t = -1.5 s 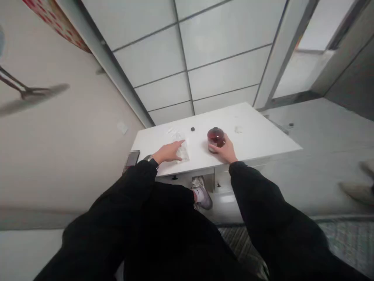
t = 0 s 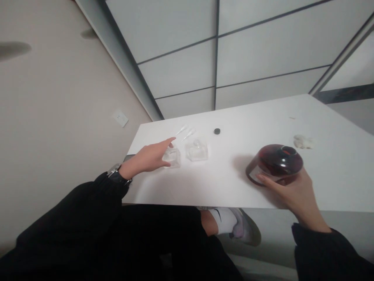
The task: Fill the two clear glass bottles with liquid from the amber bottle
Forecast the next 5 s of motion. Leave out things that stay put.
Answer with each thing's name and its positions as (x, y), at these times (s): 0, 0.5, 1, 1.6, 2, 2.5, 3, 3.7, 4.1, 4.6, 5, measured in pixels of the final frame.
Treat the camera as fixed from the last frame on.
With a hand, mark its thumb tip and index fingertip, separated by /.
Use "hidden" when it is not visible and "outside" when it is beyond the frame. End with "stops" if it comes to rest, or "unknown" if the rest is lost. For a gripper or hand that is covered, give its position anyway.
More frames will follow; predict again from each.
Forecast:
amber bottle: (273, 165) (278, 166) (278, 172) (244, 169) (237, 164) (234, 164) stops
square clear glass bottle: (197, 150) (197, 150) (209, 170) (209, 173) stops
left hand: (169, 165)/(175, 139) (193, 159)/(192, 127) (208, 180)/(207, 151) (213, 187)/(207, 160) stops
right hand: (254, 172)/(268, 160) (257, 174)/(289, 148) (258, 180)/(286, 161) (243, 180)/(240, 153) (242, 172)/(229, 147) (245, 166)/(222, 148) (246, 166)/(224, 149) (242, 166)/(226, 150) (242, 166)/(227, 150) (242, 167)/(228, 150) (243, 166)/(225, 149)

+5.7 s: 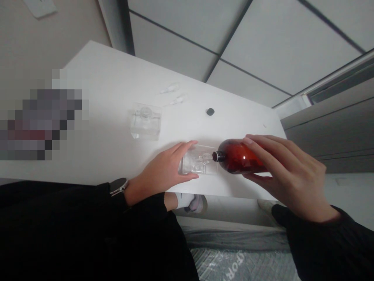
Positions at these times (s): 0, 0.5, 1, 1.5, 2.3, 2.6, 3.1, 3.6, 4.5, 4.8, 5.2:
amber bottle: (240, 156) (240, 156) (241, 156) (241, 155) (244, 154) (248, 154) (249, 154) stops
right hand: (242, 161)/(242, 137) (242, 160)/(242, 136) (240, 162)/(243, 140) (241, 161)/(243, 140) (244, 161)/(248, 140) (249, 160)/(252, 134) (249, 160)/(252, 135) (251, 158)/(251, 135) stops

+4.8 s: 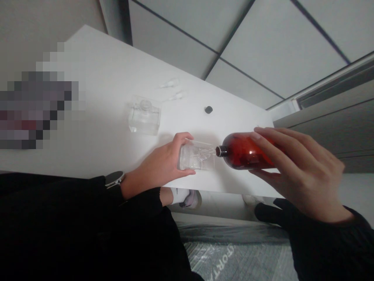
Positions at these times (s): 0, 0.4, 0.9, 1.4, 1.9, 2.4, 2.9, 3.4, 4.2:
amber bottle: (247, 151) (246, 151) (247, 151) (248, 150) (247, 149) (244, 150) (240, 150) (234, 150) (227, 152)
right hand: (247, 157)/(250, 131) (247, 157)/(249, 131) (248, 157)/(251, 130) (250, 157)/(253, 131) (249, 155)/(247, 133) (247, 155)/(245, 130) (243, 155)/(236, 133) (243, 154)/(227, 134) (259, 157)/(208, 142)

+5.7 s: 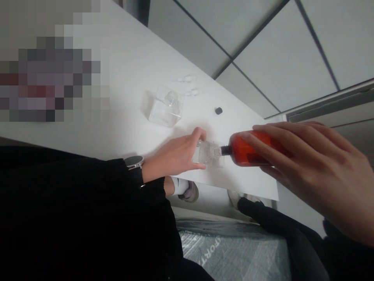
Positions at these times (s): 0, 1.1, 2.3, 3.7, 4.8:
amber bottle: (255, 148) (252, 155) (248, 149) (246, 147) (233, 128)
square clear glass bottle: (165, 108) (165, 108) (171, 128) (180, 113) (178, 113)
square clear glass bottle: (209, 154) (209, 153) (207, 150) (199, 124) (199, 124)
left hand: (204, 167)/(205, 141) (203, 169)/(211, 136) (177, 126)/(181, 111) (186, 128)/(198, 94) (169, 66)/(170, 66)
right hand: (271, 156)/(238, 134) (243, 164)/(257, 136) (198, 155)/(212, 135) (230, 150)/(256, 135) (223, 113)/(221, 111)

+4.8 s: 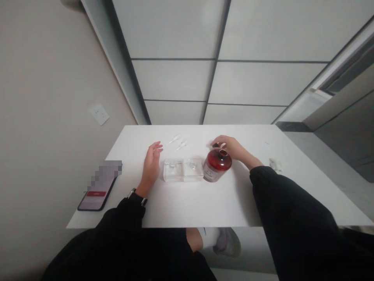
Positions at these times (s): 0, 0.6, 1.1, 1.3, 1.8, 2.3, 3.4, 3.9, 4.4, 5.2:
black bottle cap: (215, 145) (222, 154) stops
clear pump top: (175, 139) (175, 139) (175, 139) (175, 139) (175, 139) (175, 139) (163, 155) (171, 161) (183, 161) (183, 161)
clear pump top: (182, 144) (182, 144) (182, 144) (182, 144) (182, 144) (182, 144) (182, 144) (182, 144) (182, 144) (190, 142)
left hand: (157, 148)/(160, 143) (156, 148)/(159, 146) (157, 148)/(160, 146) (157, 148)/(160, 146) (158, 149)/(160, 146) (167, 133)/(165, 129) (169, 158)/(166, 152) (174, 165)/(171, 160) (181, 137)/(179, 132) (195, 147)/(193, 139)
right hand: (213, 149)/(211, 148) (222, 156)/(219, 151) (219, 157)/(221, 145) (218, 157)/(216, 150) (216, 158)/(217, 148) (257, 136)/(240, 136) (227, 139)/(238, 150) stops

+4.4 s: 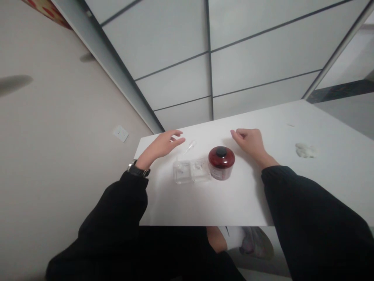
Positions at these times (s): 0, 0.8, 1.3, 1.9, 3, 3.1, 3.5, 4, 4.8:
clear pump top: (191, 147) (186, 147) (194, 155) (197, 163) (197, 163) (197, 163) (198, 163) (198, 160) (196, 156)
left hand: (184, 140)/(183, 136) (191, 151)/(189, 144) (200, 161)/(197, 155) (185, 169)/(179, 145) (195, 176)/(180, 143) (194, 173)/(179, 140) (200, 167)/(204, 153) (200, 163)/(204, 153) (198, 159)/(204, 146)

